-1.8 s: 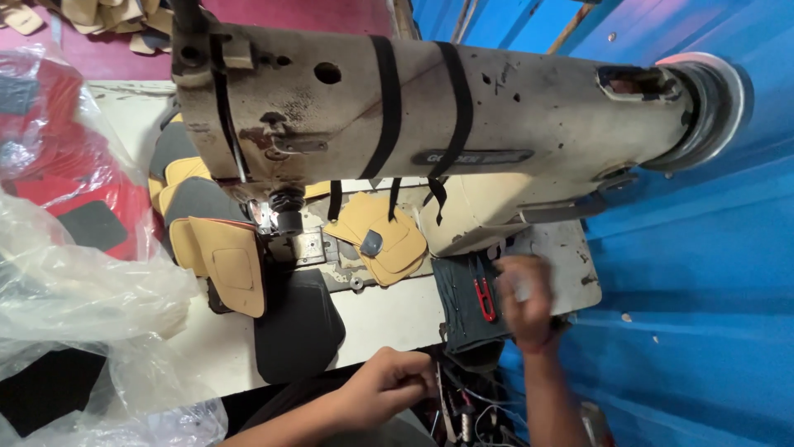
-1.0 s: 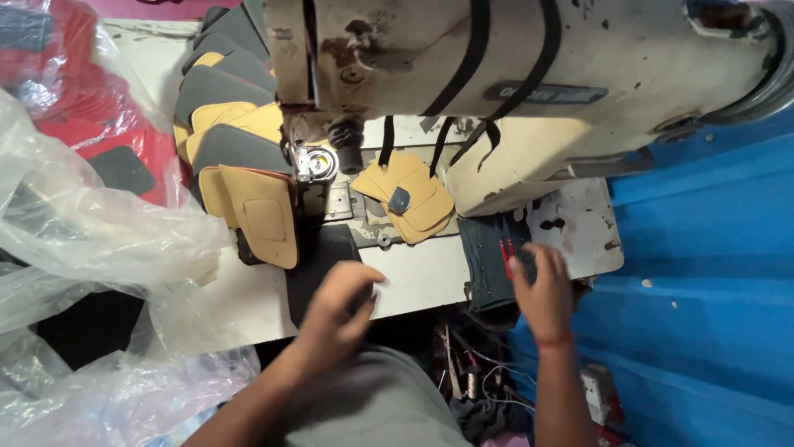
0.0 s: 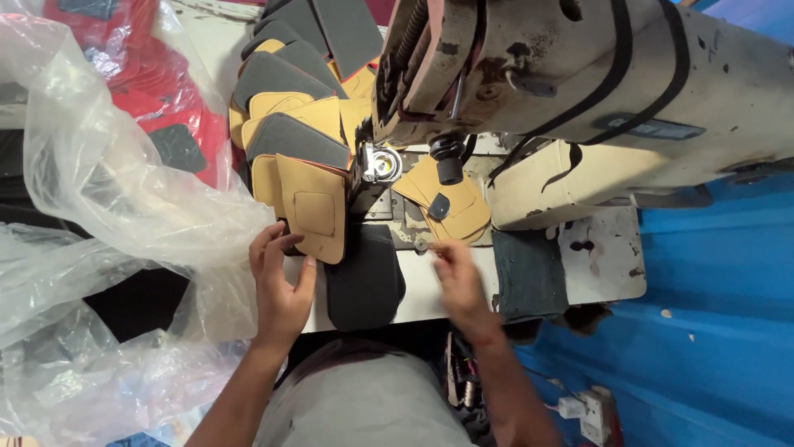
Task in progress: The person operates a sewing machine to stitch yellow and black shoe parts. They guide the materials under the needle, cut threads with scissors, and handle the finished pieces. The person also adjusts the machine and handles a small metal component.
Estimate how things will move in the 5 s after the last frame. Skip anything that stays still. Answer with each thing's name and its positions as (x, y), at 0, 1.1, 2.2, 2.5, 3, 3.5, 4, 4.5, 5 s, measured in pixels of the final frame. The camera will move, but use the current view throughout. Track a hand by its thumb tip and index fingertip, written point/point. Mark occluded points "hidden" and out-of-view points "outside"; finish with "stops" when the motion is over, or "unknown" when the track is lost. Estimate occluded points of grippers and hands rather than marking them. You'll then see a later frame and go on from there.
red thread snips: hidden (358, 228) (466, 243) stops
left hand: (309, 260)/(300, 240) (330, 196)/(323, 174) (379, 161)/(364, 150) (384, 271)/(376, 270) (364, 328)/(357, 329) (320, 257)/(315, 254) (315, 250)/(313, 250) (325, 262)/(324, 259) (320, 267)/(319, 266)
right hand: (438, 259)/(435, 246) (355, 237)/(369, 223) (463, 246)/(471, 240) (462, 246)/(470, 242) (463, 245)/(470, 240) (458, 247)/(469, 239) (456, 250)/(468, 240) (376, 301)/(378, 281) (354, 315)/(354, 273)

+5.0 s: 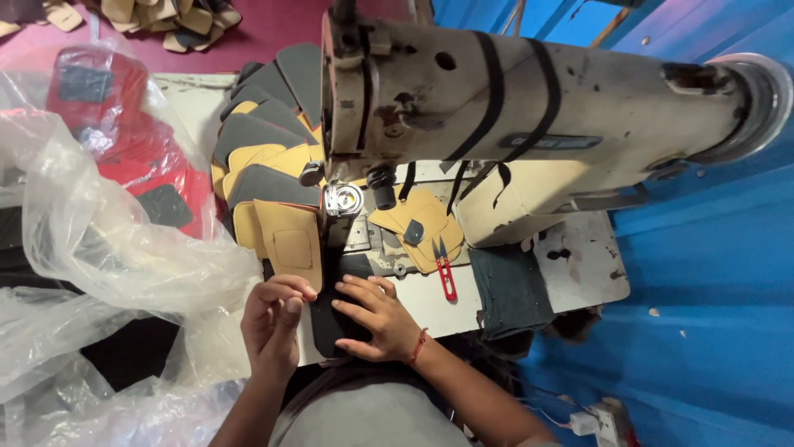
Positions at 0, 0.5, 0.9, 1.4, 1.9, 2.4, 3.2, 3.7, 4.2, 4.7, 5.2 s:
left hand: (296, 300)/(295, 299) (311, 304)/(312, 306) (318, 300)/(317, 301) (322, 298)/(322, 298) (322, 300)/(324, 301) (324, 298)/(326, 301) (331, 297)/(334, 300) (330, 298)/(333, 302) (332, 305)/(333, 309) (328, 311)/(330, 312) (342, 323)/(343, 320)

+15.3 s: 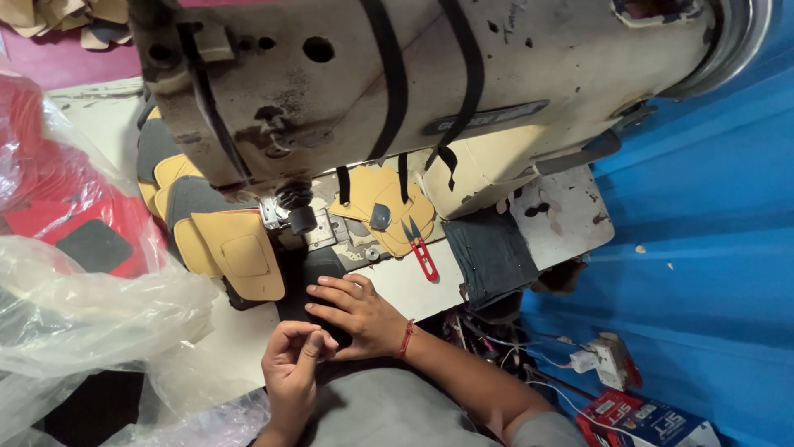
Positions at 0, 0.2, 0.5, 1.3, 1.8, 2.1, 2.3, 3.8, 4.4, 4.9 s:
right hand: (324, 355)/(309, 305) (327, 355)/(312, 307) (331, 355)/(318, 308) (339, 360)/(325, 313) (331, 349)/(315, 310) (320, 350)/(308, 308) stops

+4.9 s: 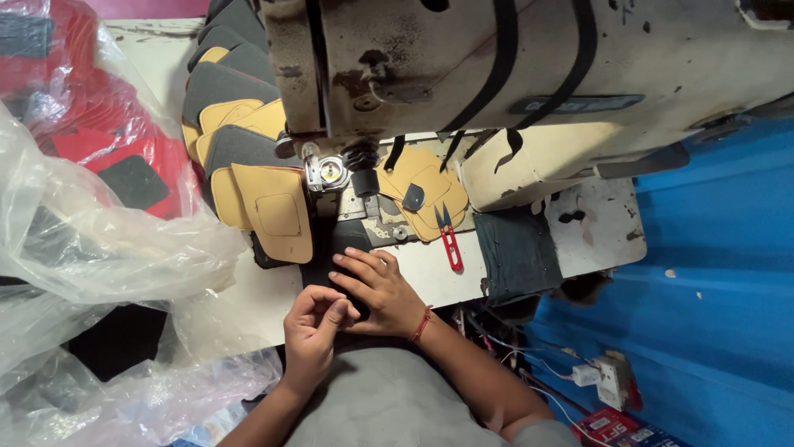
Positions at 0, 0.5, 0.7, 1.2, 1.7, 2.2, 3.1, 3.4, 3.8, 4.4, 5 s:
red thread snips: (449, 241) (449, 241) (449, 241) (449, 241) (449, 241) (449, 241) (458, 244) (455, 245) (460, 241) (465, 234) (461, 242)
left hand: (341, 304)/(343, 302) (340, 304)/(342, 302) (341, 303)/(342, 302) (341, 304)/(343, 303) (342, 305)/(343, 303) (338, 305)/(336, 302) (373, 341)/(373, 336) (356, 338)/(353, 337) (329, 323)/(331, 319) (325, 179)/(307, 173) (350, 338)/(351, 337)
right hand: (340, 323)/(333, 275) (341, 326)/(334, 275) (343, 326)/(334, 275) (343, 325)/(335, 276) (342, 325)/(333, 276) (368, 290)/(377, 257) (466, 247)/(474, 246) (466, 250)/(474, 251) (463, 244)/(469, 242) (458, 238)/(466, 238) (454, 245)/(462, 243)

